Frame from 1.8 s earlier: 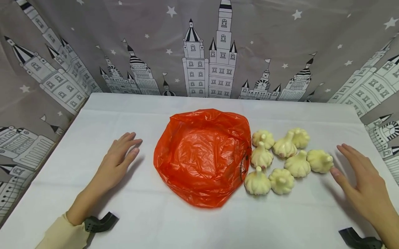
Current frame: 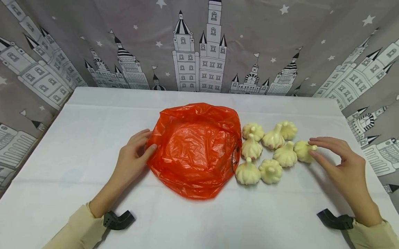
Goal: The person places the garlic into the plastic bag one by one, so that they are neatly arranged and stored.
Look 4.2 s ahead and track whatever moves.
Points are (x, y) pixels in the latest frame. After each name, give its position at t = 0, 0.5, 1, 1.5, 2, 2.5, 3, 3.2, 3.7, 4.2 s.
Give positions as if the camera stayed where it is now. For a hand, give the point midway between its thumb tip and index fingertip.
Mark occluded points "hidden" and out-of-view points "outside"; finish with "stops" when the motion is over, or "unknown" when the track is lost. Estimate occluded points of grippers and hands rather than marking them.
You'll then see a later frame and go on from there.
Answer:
garlic bulb: (304, 151) (309, 150) (311, 139) (291, 129) (268, 121) (240, 122) (215, 124) (208, 122) (192, 118) (179, 111)
left hand: (150, 145) (150, 147) (150, 147) (146, 140) (144, 139) (143, 142) (141, 144) (141, 144) (144, 142) (145, 141)
right hand: (304, 148) (310, 144) (314, 130) (293, 120) (269, 112) (237, 112) (209, 114) (202, 113) (183, 107) (169, 101)

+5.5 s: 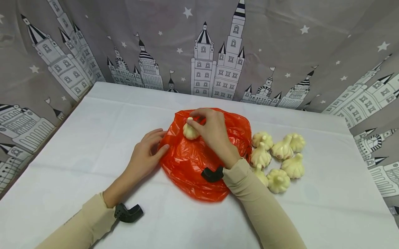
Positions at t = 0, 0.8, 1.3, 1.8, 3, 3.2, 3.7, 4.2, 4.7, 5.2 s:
right hand: (181, 118) (184, 116) (182, 116) (188, 121) (239, 130) (249, 129) (270, 136) (287, 149) (288, 156) (289, 157)

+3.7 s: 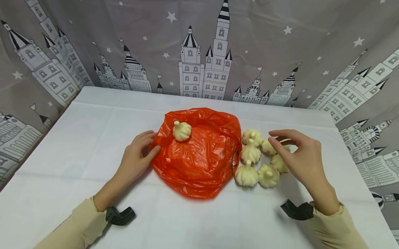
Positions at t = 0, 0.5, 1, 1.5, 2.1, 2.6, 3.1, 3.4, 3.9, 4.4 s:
garlic bulb: (279, 163) (279, 163) (279, 163) (285, 170) (297, 161) (295, 159) (282, 151) (274, 148) (254, 146) (224, 147)
right hand: (262, 136) (279, 148) (280, 154) (281, 156) (292, 149) (291, 148) (279, 141) (270, 135) (250, 133) (219, 134)

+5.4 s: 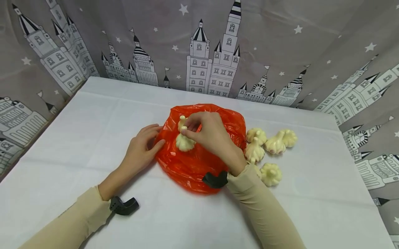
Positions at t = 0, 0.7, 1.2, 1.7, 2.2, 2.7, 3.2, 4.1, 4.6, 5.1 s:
right hand: (175, 130) (169, 135) (172, 133) (175, 135) (186, 139) (206, 141) (233, 146) (263, 148) (266, 164) (263, 168)

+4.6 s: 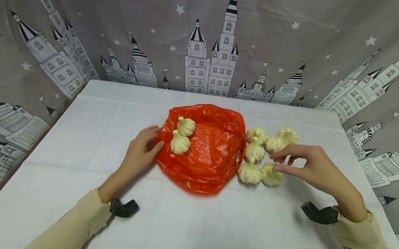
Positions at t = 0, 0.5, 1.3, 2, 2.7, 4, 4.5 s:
garlic bulb: (271, 174) (270, 174) (278, 162) (285, 148) (266, 144) (196, 152) (194, 158)
right hand: (265, 164) (263, 168) (276, 152) (285, 141) (262, 135) (185, 145) (179, 151)

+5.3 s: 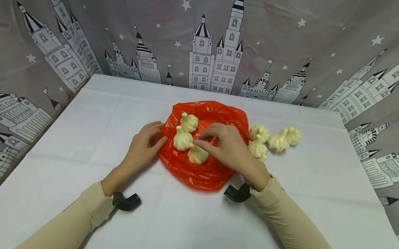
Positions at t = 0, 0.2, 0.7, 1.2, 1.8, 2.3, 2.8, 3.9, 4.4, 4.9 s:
garlic bulb: (256, 169) (256, 169) (256, 169) (256, 169) (256, 169) (254, 169) (257, 167) (249, 148) (228, 134) (214, 132)
right hand: (189, 142) (196, 141) (225, 142) (256, 145) (256, 152) (252, 159) (254, 156) (247, 139) (226, 126) (209, 125)

